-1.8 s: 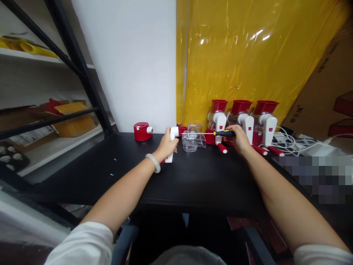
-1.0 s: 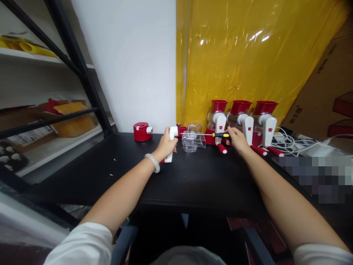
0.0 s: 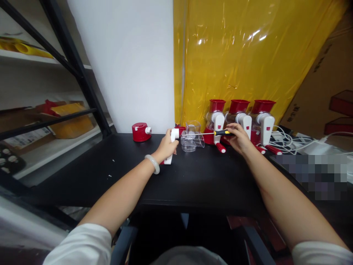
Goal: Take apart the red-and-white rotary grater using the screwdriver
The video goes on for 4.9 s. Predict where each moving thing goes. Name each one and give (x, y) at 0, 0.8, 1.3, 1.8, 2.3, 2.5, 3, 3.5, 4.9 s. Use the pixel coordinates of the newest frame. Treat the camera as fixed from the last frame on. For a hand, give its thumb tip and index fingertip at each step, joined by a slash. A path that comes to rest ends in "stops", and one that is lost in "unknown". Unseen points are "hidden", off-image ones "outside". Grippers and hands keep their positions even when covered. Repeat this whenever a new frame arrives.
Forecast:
right hand: (227, 128)/(229, 126) (230, 123)/(227, 131) (232, 123)/(230, 130) (234, 121)/(231, 129) (230, 125)/(234, 126) (235, 121)/(234, 126) (233, 125)/(236, 126) (238, 120)/(237, 125) (232, 122)/(235, 125)

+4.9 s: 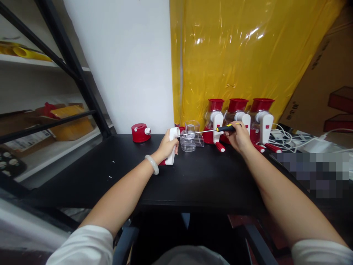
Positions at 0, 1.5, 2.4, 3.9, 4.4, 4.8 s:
white crank handle with red grip: (172, 146) (172, 146) (175, 149) (181, 156) stops
black and yellow screwdriver: (217, 130) (220, 134) (220, 135) (220, 141) stops
left hand: (177, 144)/(177, 134) (187, 144)/(180, 132) (189, 150)/(185, 138) (185, 161)/(192, 151) stops
right hand: (230, 121)/(234, 124) (234, 125)/(237, 125) (232, 126)/(235, 126) stops

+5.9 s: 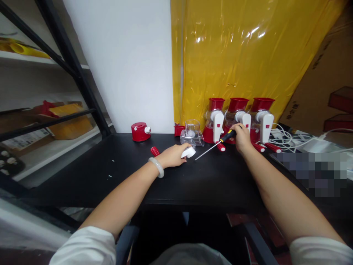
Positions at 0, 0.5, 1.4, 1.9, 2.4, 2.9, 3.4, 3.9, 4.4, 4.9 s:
white crank handle with red grip: (181, 155) (181, 155) (167, 131) (163, 130) (160, 130) (166, 134) (168, 135) (168, 141) (175, 139) (171, 137)
black and yellow screwdriver: (220, 141) (221, 141) (212, 129) (208, 130) (207, 130) (208, 132) (208, 132) (209, 132) (215, 137) (213, 134)
left hand: (185, 160)/(192, 150) (185, 160)/(192, 150) (175, 130)/(165, 120) (173, 128)/(160, 121) (164, 131)/(160, 120) (167, 134)/(170, 122) (169, 137)/(173, 124) (172, 140)/(173, 128) (176, 142)/(182, 130) (172, 138)/(176, 126)
right hand: (232, 129)/(233, 129) (232, 129)/(232, 129) (231, 121)/(231, 124) (226, 122)/(227, 124) (224, 123)/(223, 129) (221, 125)/(222, 134) unknown

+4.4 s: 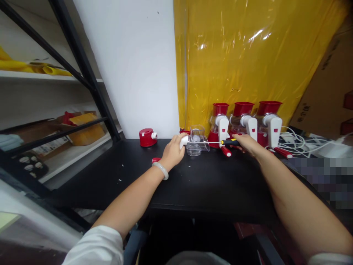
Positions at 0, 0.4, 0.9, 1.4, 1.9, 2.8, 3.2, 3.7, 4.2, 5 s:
left hand: (182, 147)/(187, 135) (178, 143)/(181, 131) (177, 143)/(180, 131) (179, 144)/(184, 133) stops
right hand: (230, 134)/(232, 144) (234, 132)/(233, 140) (236, 132)/(230, 136) (226, 138)/(230, 143) (230, 136)/(231, 145) (232, 133)/(233, 145) (233, 133)/(234, 143) (236, 131)/(234, 141) (240, 131)/(235, 139) (229, 134)/(229, 144)

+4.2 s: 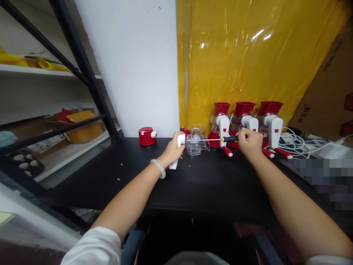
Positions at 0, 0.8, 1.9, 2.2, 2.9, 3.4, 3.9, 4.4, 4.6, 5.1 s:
white crank handle with red grip: (178, 149) (181, 143) (180, 143) (179, 146) (179, 151) (181, 142) (183, 142) (182, 143) (180, 147) (179, 143)
right hand: (241, 131)/(236, 139) (230, 134)/(229, 144) (233, 133)/(233, 143) (235, 132)/(233, 141) (236, 132)/(235, 139) (233, 136)/(231, 143) (234, 136)/(233, 145) (235, 136)/(234, 143) (236, 135)/(235, 140) (241, 125)/(233, 131)

